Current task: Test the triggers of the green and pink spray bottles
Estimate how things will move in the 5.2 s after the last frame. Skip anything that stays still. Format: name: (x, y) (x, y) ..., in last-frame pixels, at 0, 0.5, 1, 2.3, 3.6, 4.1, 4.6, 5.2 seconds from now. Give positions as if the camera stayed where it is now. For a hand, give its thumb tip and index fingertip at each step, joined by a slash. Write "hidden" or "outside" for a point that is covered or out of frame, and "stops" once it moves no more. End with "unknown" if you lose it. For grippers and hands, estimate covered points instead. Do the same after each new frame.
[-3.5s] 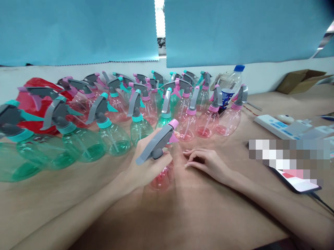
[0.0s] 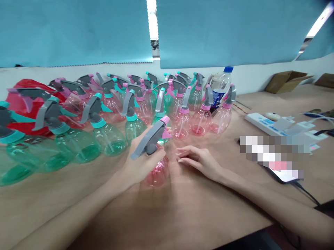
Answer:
pink spray bottle: (156, 161) (179, 159) (249, 145) (241, 115) stops
green spray bottle: (9, 165) (9, 165) (9, 165) (9, 165) (9, 165) (50, 180) (101, 197) (157, 176)
left hand: (161, 148)/(168, 136) (188, 143)/(188, 135) (279, 136)/(271, 113) (225, 144)/(224, 143) outside unknown
right hand: (181, 161)/(181, 159) (186, 188)/(177, 151) (235, 163)/(236, 135) (247, 115)/(251, 100) outside/(9, 202) outside/(25, 197) outside/(81, 190) (164, 210)/(151, 154)

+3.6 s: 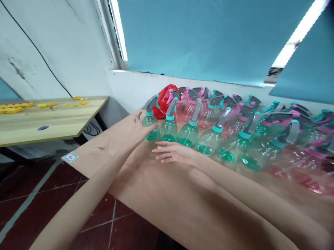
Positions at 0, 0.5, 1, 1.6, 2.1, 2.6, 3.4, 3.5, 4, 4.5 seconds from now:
green spray bottle: (151, 126) (174, 145) (211, 176) (272, 193) (257, 176) (259, 176) (253, 175) stops
right hand: (158, 149)/(156, 144) (158, 167)/(164, 146) (211, 208)/(211, 163) (297, 235)/(277, 171) (279, 208)/(266, 182) (278, 206)/(264, 180) stops

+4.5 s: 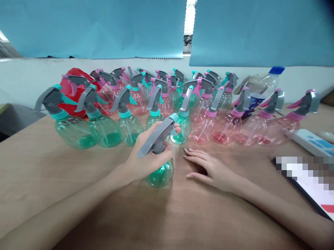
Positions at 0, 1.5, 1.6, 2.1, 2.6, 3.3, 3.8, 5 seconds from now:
left hand: (168, 147)/(176, 132) (169, 145)/(175, 132) (169, 145)/(174, 136) (171, 145)/(180, 126) (180, 145)/(190, 126) (174, 152)/(183, 128) (174, 152)/(186, 135) (176, 153)/(188, 133)

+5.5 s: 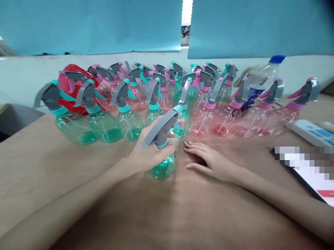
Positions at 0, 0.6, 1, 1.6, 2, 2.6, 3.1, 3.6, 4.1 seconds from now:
left hand: (176, 144)/(184, 119) (175, 143)/(184, 121) (174, 142)/(184, 122) (174, 141)/(178, 130) (177, 142)/(185, 122) (174, 142)/(182, 122) (174, 142)/(182, 125) (175, 142)/(179, 133) (177, 146)/(185, 128)

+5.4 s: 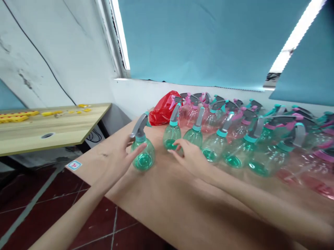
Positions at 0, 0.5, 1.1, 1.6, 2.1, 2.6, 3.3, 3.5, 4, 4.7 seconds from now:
green spray bottle: (142, 150) (148, 140) (153, 131) (153, 125) stops
green spray bottle: (172, 134) (172, 134) (171, 135) (187, 165) (260, 190) (282, 186) (285, 184) (280, 184) stops
right hand: (170, 152)/(172, 146) (171, 136)/(178, 123) (165, 138)/(174, 129) (183, 173)/(191, 154) (260, 211)/(255, 183) (281, 208)/(268, 181) stops

